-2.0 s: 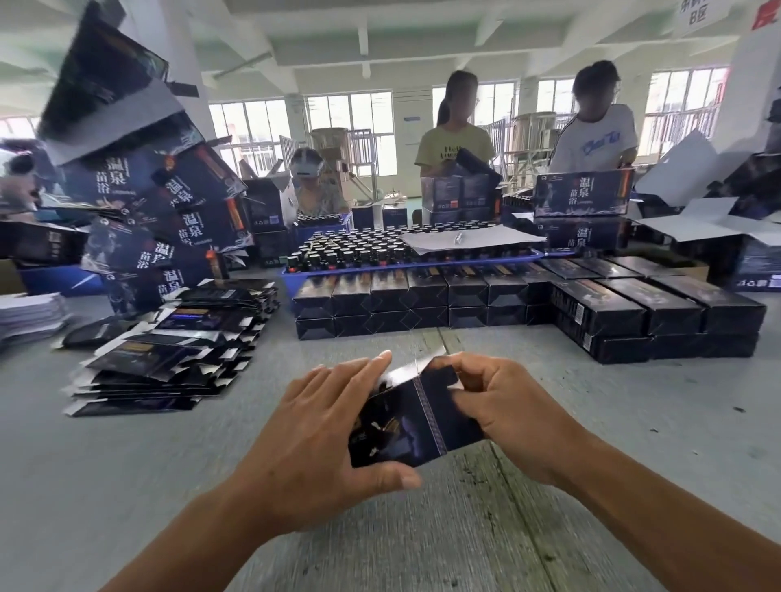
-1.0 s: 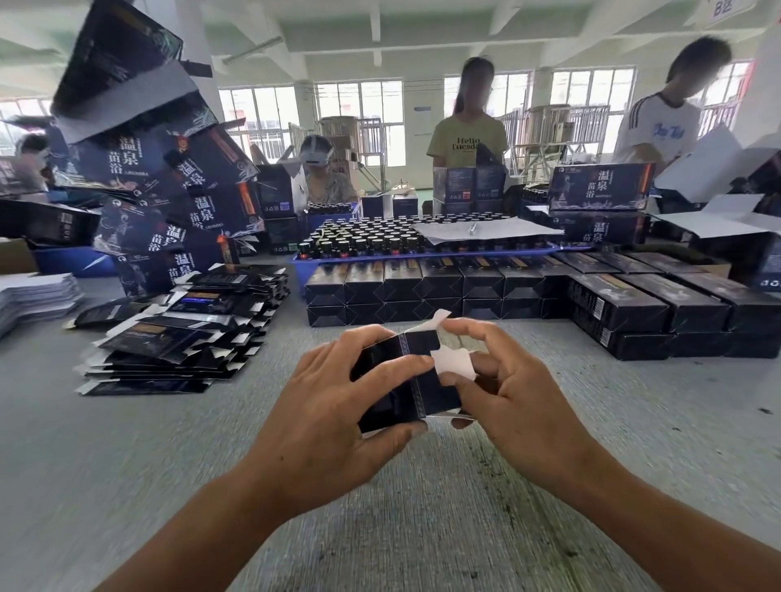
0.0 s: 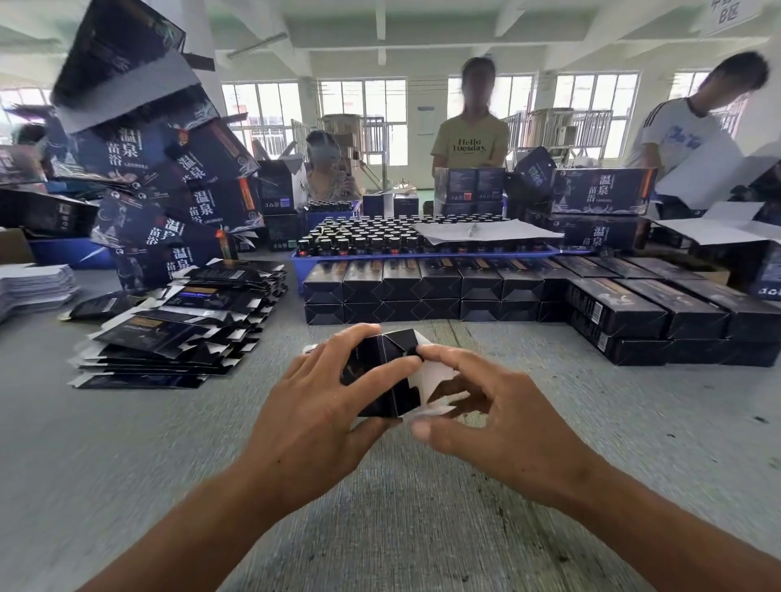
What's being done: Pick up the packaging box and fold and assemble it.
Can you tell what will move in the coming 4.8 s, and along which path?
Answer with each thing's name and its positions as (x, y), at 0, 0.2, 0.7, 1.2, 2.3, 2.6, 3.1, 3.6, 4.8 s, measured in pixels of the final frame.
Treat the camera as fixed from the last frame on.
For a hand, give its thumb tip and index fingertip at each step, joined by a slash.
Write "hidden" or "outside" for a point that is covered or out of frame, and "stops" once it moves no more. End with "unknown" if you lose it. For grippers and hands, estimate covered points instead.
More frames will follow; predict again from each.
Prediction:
dark navy packaging box: (381, 373) (384, 375) (383, 375) (394, 387) (406, 363) (414, 386) (417, 400) stops
left hand: (400, 421)/(406, 353) (399, 427)/(412, 359) (403, 429)/(402, 337) (417, 436)/(395, 328) (374, 353)/(337, 298) (398, 384)/(359, 302) (404, 395)/(400, 331) (379, 356)/(398, 332) (386, 359)/(403, 340)
right hand: (414, 425)/(411, 347) (428, 395)/(419, 347) (431, 399)/(418, 364) (429, 388)/(428, 375) (429, 446)/(419, 386) (441, 372)/(447, 316) (439, 379)/(436, 310) (444, 367)/(447, 330) (460, 350)/(446, 338)

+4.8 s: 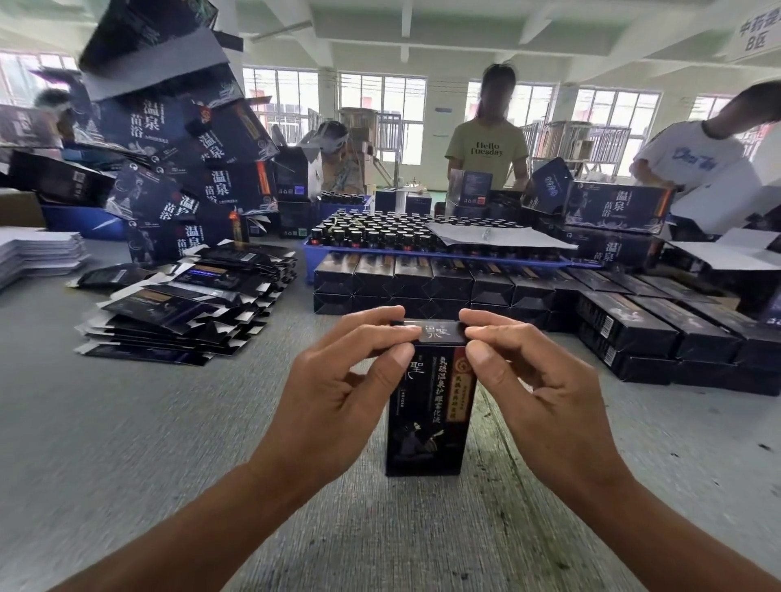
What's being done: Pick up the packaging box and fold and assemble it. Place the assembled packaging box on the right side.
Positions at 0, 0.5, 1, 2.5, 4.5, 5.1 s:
dark navy packaging box: (431, 400) (417, 362) (562, 349) hidden (575, 345) (575, 345)
stack of flat dark box blanks: (155, 325) (155, 325) (155, 325) hidden hidden (220, 388)
left hand: (403, 351)/(421, 334) (387, 354)/(373, 302) (410, 420)/(420, 374) unknown
right hand: (478, 349)/(464, 336) (406, 425)/(435, 337) (542, 370)/(558, 359) unknown

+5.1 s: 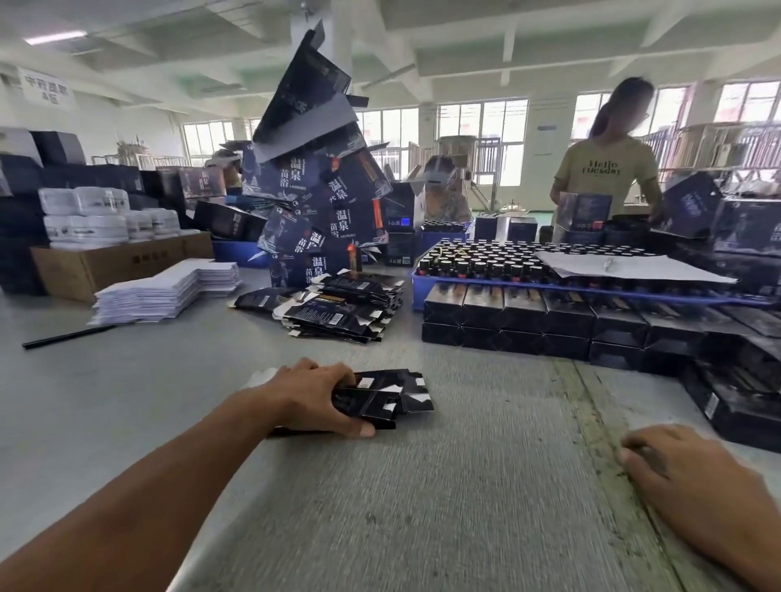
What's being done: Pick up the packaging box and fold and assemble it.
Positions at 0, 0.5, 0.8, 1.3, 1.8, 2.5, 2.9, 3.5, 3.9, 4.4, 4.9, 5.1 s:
dark navy packaging box: (332, 397) (328, 368) (446, 375) (487, 414) (518, 430) (521, 428) (523, 430) (527, 423) (522, 422) (517, 416) (518, 413) (526, 420)
left hand: (373, 431)/(354, 384) (375, 416)/(356, 311) (510, 443)/(469, 331) (544, 483)/(496, 369) (570, 505)/(563, 371) (558, 489)/(566, 404) (561, 493)/(567, 413) (529, 482)/(547, 408) (527, 476)/(555, 398) (525, 468)/(549, 408) (537, 467)/(547, 394) (547, 475)/(536, 364)
right hand: (616, 445)/(613, 447) (614, 445)/(614, 447) (614, 445)/(614, 440) (589, 416)/(598, 418) (586, 425)/(575, 378) (579, 427)/(571, 368) (586, 421)/(590, 368) (590, 425)/(570, 393) (588, 432)/(568, 402) (566, 446)/(562, 398) (572, 447)/(562, 397) (577, 431)/(571, 397)

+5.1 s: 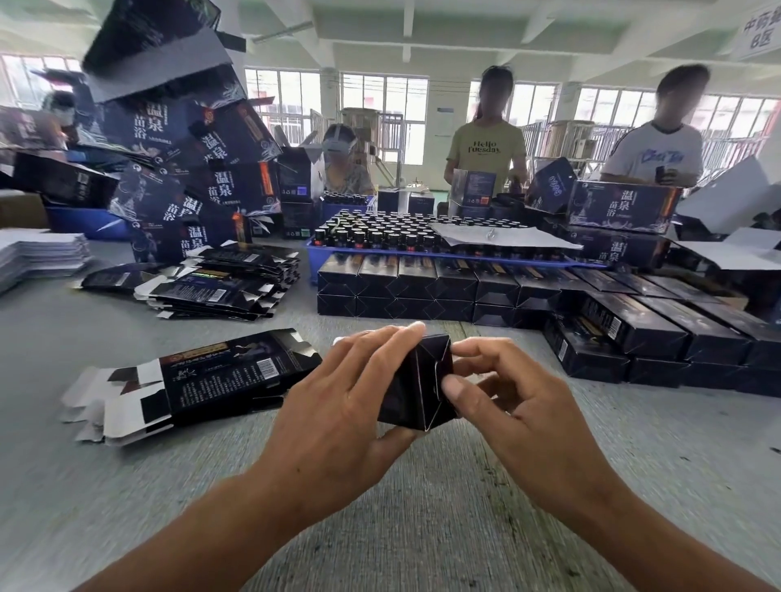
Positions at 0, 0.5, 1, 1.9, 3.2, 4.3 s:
dark navy packaging box: (405, 380) (418, 389) (418, 389) (428, 394) (421, 404) (422, 408)
left hand: (426, 429)/(414, 323) (437, 438)/(423, 332) (438, 438)/(442, 338) (424, 400)/(394, 316) (397, 353)/(410, 331) (400, 355)/(416, 330)
right hand: (449, 383)/(445, 352) (446, 392)/(448, 380) (430, 416)/(448, 332) (463, 373)/(470, 317) (489, 346)/(463, 320) (473, 362)/(457, 340)

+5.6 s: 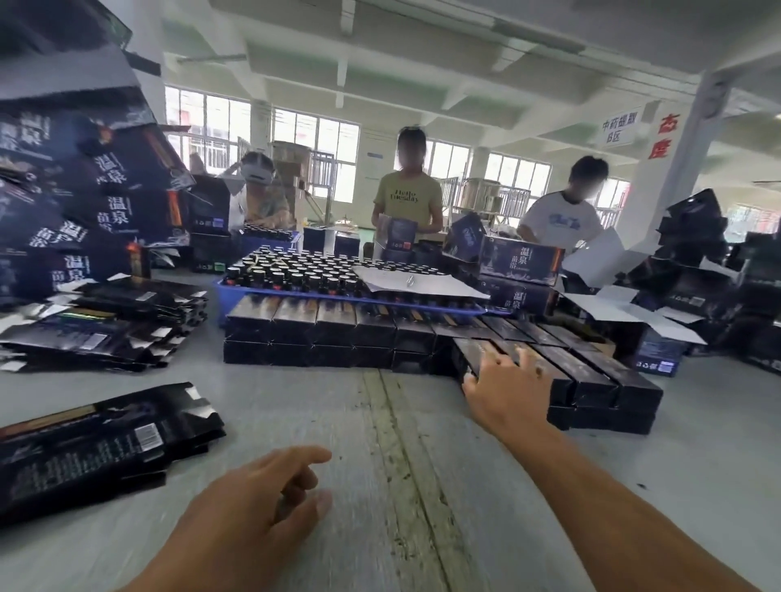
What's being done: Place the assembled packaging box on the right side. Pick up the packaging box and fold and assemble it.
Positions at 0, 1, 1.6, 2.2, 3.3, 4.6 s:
dark navy packaging box: (85, 442) (59, 453) (242, 467) (302, 466) (291, 454) (296, 451)
left hand: (333, 496)/(341, 455) (171, 467)/(117, 385) (303, 524)/(295, 374) (338, 510)/(338, 401) (311, 498)/(324, 415) (323, 491)/(319, 387)
right hand: (468, 373)/(487, 358) (353, 463)/(354, 450) (367, 428)/(351, 424) (357, 453)/(345, 425) (361, 445)/(341, 430) (343, 469)/(340, 405)

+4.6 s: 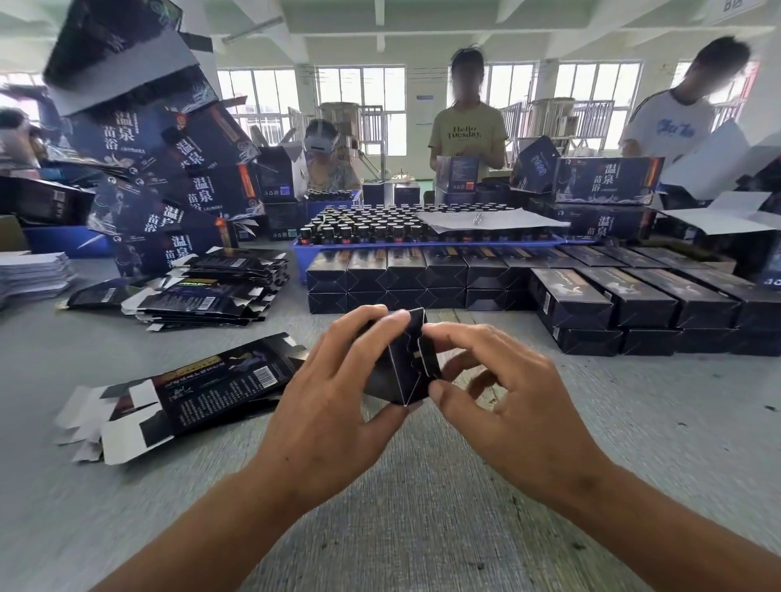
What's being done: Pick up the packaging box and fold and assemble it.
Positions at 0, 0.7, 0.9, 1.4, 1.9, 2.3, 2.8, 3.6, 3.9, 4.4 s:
dark navy packaging box: (388, 359) (406, 371) (408, 373) (407, 371) (411, 373) (415, 375) (412, 380) (409, 375) (418, 378) (403, 370)
left hand: (415, 405)/(400, 312) (433, 416)/(409, 315) (435, 421)/(412, 318) (435, 414)/(407, 311) (429, 417)/(408, 314) (439, 418)/(416, 314) (434, 422)/(415, 321) (431, 420)/(411, 316) (443, 420)/(422, 316) (429, 411)/(403, 309)
right hand: (431, 383)/(421, 326) (432, 372)/(432, 355) (432, 371)/(437, 358) (423, 374)/(426, 345) (441, 361)/(435, 348) (442, 358)/(441, 356) (426, 382)/(433, 370) (431, 364)/(438, 369) (442, 362)/(443, 373) (435, 370)/(455, 362)

